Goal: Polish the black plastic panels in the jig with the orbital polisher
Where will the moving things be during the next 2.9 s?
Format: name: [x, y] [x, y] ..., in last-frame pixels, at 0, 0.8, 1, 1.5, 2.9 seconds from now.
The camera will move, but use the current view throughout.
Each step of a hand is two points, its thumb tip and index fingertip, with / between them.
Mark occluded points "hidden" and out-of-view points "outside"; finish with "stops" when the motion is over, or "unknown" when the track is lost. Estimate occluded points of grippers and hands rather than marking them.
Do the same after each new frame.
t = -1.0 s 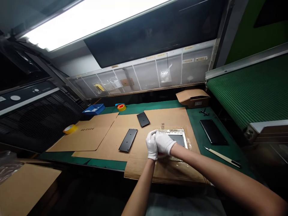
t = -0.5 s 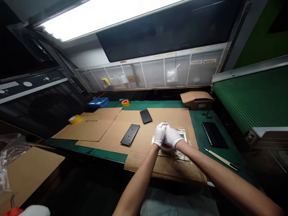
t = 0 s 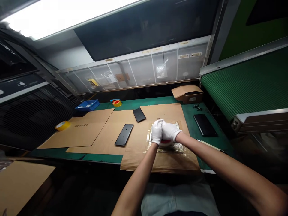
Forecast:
orbital polisher with red and white pad: [166, 141] [171, 133] [165, 138] [176, 142] [168, 137]
left hand: [161, 122]/[164, 121] [178, 169]/[182, 168] [181, 173]/[187, 172] [170, 170]/[174, 167] [182, 176]/[185, 173]
right hand: [161, 134]/[161, 125] [169, 131]/[170, 128] [164, 136]/[162, 132] [174, 140]/[172, 135] [167, 134]/[167, 128]

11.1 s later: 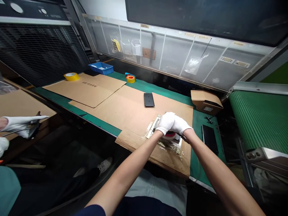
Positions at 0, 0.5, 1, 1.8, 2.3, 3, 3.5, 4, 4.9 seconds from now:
orbital polisher with red and white pad: [171, 134] [179, 123] [185, 124] [189, 125] stops
black plastic panel: hidden [170, 129] [170, 129] [163, 116] [134, 108] [120, 114] stops
black plastic panel: hidden hidden hidden hidden hidden [169, 135] [166, 154] [159, 187] [161, 190]
cream-handled craft knife: hidden hidden hidden [208, 161] [208, 161] [208, 161] [204, 158] [190, 184] [173, 184]
left hand: [173, 115]/[175, 117] [166, 118]/[168, 115] [154, 135]/[156, 131] [153, 106]/[169, 109] [122, 101]/[135, 100] [173, 135]/[176, 128] [169, 154]/[174, 149] outside/[158, 173] outside/[164, 171]
right hand: [166, 125]/[169, 118] [178, 118]/[182, 115] [181, 121]/[187, 113] unknown

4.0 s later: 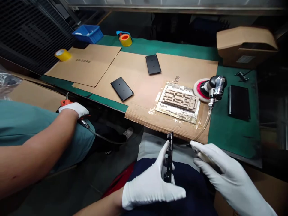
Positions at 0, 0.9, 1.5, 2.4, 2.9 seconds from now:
black plastic panel: [169, 159] [171, 164] [169, 163] [158, 144] [175, 96]
cream-handled craft knife: [206, 158] [184, 158] [179, 172] [222, 147] [245, 134]
left hand: [186, 202]/[168, 145] [188, 207]/[174, 144] [188, 204]/[170, 143] [157, 154]/[177, 138] [168, 112]/[166, 102]
right hand: [198, 160]/[190, 144] [189, 165]/[177, 150] [188, 177]/[175, 162] unknown

